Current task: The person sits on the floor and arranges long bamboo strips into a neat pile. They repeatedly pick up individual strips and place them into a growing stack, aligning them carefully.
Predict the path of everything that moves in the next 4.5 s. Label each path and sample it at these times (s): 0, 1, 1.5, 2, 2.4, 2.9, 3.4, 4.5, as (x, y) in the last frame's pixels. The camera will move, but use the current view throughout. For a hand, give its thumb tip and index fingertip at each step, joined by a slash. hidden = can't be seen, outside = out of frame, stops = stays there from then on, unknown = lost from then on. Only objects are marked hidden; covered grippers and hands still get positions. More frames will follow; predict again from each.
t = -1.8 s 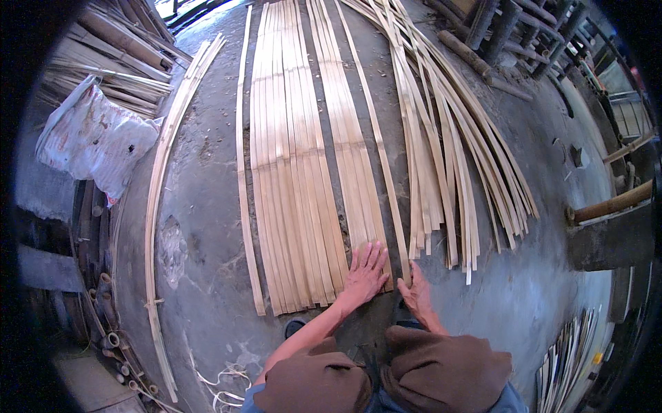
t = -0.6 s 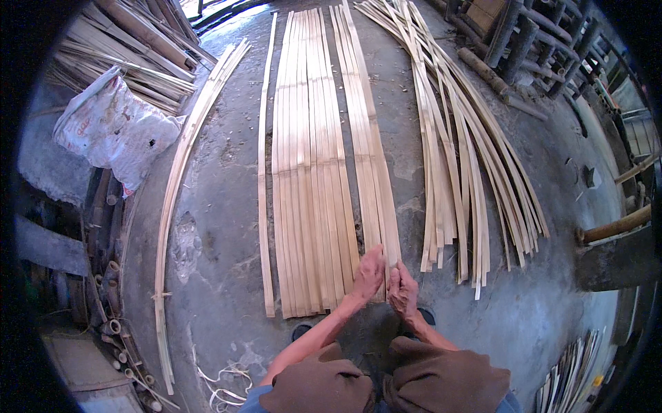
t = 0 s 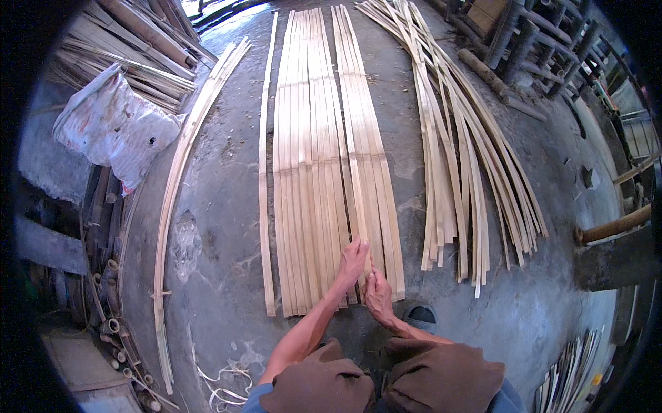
long pale bamboo strip: (353, 160) (351, 159) (350, 159) (354, 158) (351, 160) (356, 161) (358, 160) (368, 160)
left hand: (365, 242)/(363, 244) (366, 249)/(353, 232) (365, 249)/(353, 233) (367, 258)/(359, 235) (364, 266)/(357, 242) (356, 265)/(356, 244) (364, 263)/(358, 242) (369, 264)/(362, 241)

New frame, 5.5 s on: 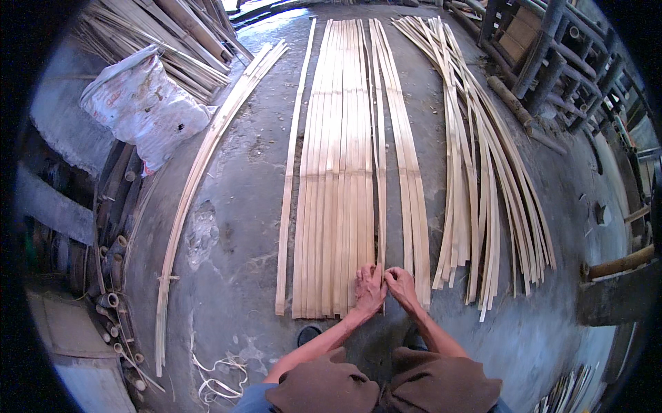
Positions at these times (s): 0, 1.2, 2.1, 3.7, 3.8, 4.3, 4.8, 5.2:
long pale bamboo strip: (288, 178) (288, 178) (288, 178) (357, 159) (363, 156) (387, 169) (393, 172) (386, 168)
left hand: (384, 281)/(379, 266) (385, 277)/(377, 256) (345, 272)/(338, 258) (366, 253)/(370, 263) (372, 250)/(376, 260) (380, 267)/(377, 255) (382, 282)/(379, 260) (379, 251)/(382, 248)
right hand: (386, 273)/(386, 273) (411, 266)/(410, 271) (399, 268)/(404, 259) (376, 289)/(374, 275) (382, 285)/(380, 270) (391, 281)/(399, 266) (388, 280)/(395, 265) (388, 292)/(395, 275)

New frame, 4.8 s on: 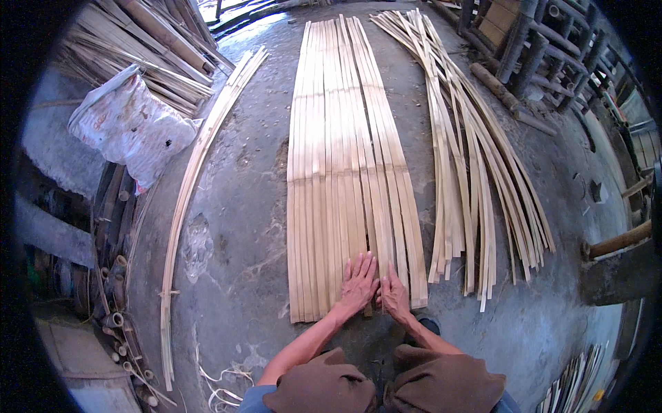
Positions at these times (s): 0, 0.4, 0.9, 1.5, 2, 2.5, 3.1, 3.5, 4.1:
long pale bamboo strip: (380, 169) (371, 166) (330, 174) (303, 181) (301, 182) (299, 182) (302, 182) (303, 179) (292, 176)
left hand: (377, 280)/(373, 259) (370, 250)/(374, 247) (342, 250)/(341, 247) (313, 253)/(310, 256) (311, 257)/(306, 256) (311, 257)/(297, 244) (312, 254)/(299, 240) (316, 252)/(302, 237) (302, 247)/(289, 234)
right hand: (383, 278)/(390, 263) (384, 290)/(390, 273) (346, 293)/(347, 275) (355, 303)/(354, 292) (355, 304)/(353, 294) (356, 304)/(351, 295) (355, 304)/(351, 299) (353, 267)/(356, 261) (296, 293)/(301, 283)

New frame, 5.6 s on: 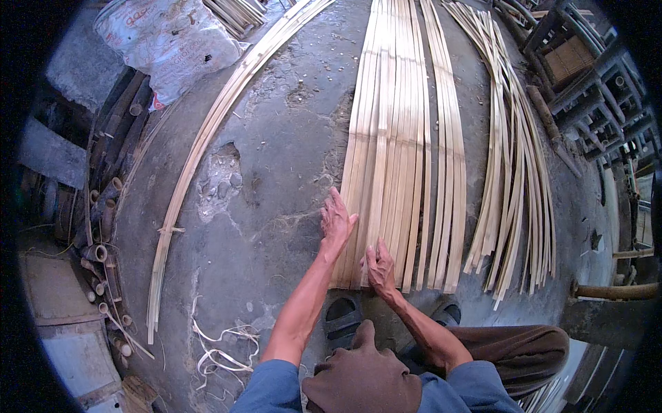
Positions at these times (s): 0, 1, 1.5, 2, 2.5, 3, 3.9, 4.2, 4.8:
long pale bamboo strip: (382, 134) (382, 135) (372, 128) (369, 131) (362, 128) (363, 133) (354, 133) (352, 132) (341, 128)
long pale bamboo strip: (352, 135) (351, 133) (350, 123) (342, 120) (339, 124) (341, 130) (336, 129) (333, 122) (330, 124)
pair of bamboo strips: (363, 137) (362, 134) (360, 125) (353, 122) (350, 126) (352, 131) stops
left hand: (355, 218)/(330, 189) (355, 205)/(349, 199) (352, 196)/(352, 192) (342, 196)/(342, 191) (337, 202)/(338, 197) (340, 210)/(341, 203) (323, 191)/(322, 197) (318, 181)/(317, 186) (314, 185)/(312, 189)
right hand: (368, 248)/(378, 235) (367, 248)/(379, 232) (357, 244)/(369, 224) (352, 251)/(364, 234) (348, 251)/(355, 237) (342, 252)/(355, 238) (335, 244)/(350, 226) (327, 240)/(342, 223) (317, 245)/(330, 229)

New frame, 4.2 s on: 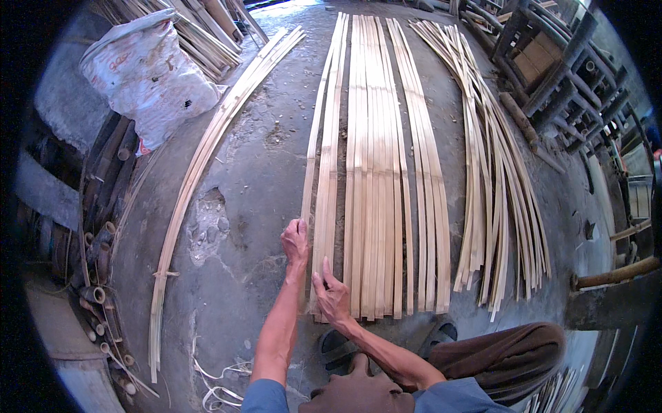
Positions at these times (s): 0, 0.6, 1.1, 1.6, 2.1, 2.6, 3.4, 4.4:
long pale bamboo strip: (330, 168) (319, 165) (318, 159) (318, 165) (316, 167) (320, 172) (323, 170) (317, 174)
left hand: (302, 219)/(301, 224) (298, 223)/(297, 227) (297, 225)/(296, 228) (294, 222)/(294, 226) (303, 226)/(297, 231) (309, 236)/(302, 241) (310, 237)/(308, 242) (300, 228)/(292, 218)
right hand: (314, 276)/(328, 258) (305, 282)/(317, 265) (304, 281)/(316, 261) (302, 280)/(313, 263) (303, 273)/(313, 258) (313, 285)/(317, 264) (312, 273)/(325, 256) (293, 284)/(290, 269)

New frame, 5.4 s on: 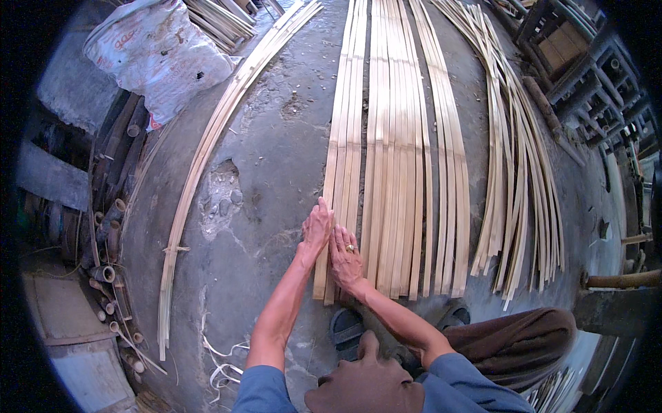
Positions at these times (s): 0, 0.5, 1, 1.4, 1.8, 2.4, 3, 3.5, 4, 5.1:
small bunch of bamboo strips: (452, 155) (452, 155) (452, 155) (452, 155) (452, 155) (458, 156) (465, 158) stops
long pale bamboo strip: hidden hidden hidden (442, 155) (442, 155) (441, 153) (433, 152) (435, 153) (428, 154) (428, 154)
left hand: (331, 212)/(320, 199) (338, 210)/(324, 196) (337, 212)/(323, 196) (317, 216)/(306, 201) (311, 225)/(298, 210) (417, 257)/(418, 233) stops
right hand: (335, 252)/(335, 229) (339, 251)/(340, 227) (339, 251)/(338, 230) (469, 209)/(472, 208) (452, 270)/(453, 263) (426, 261)/(439, 246) (420, 261)/(430, 244) (423, 260)/(430, 247) (437, 266)/(442, 251) (461, 256)/(457, 255)

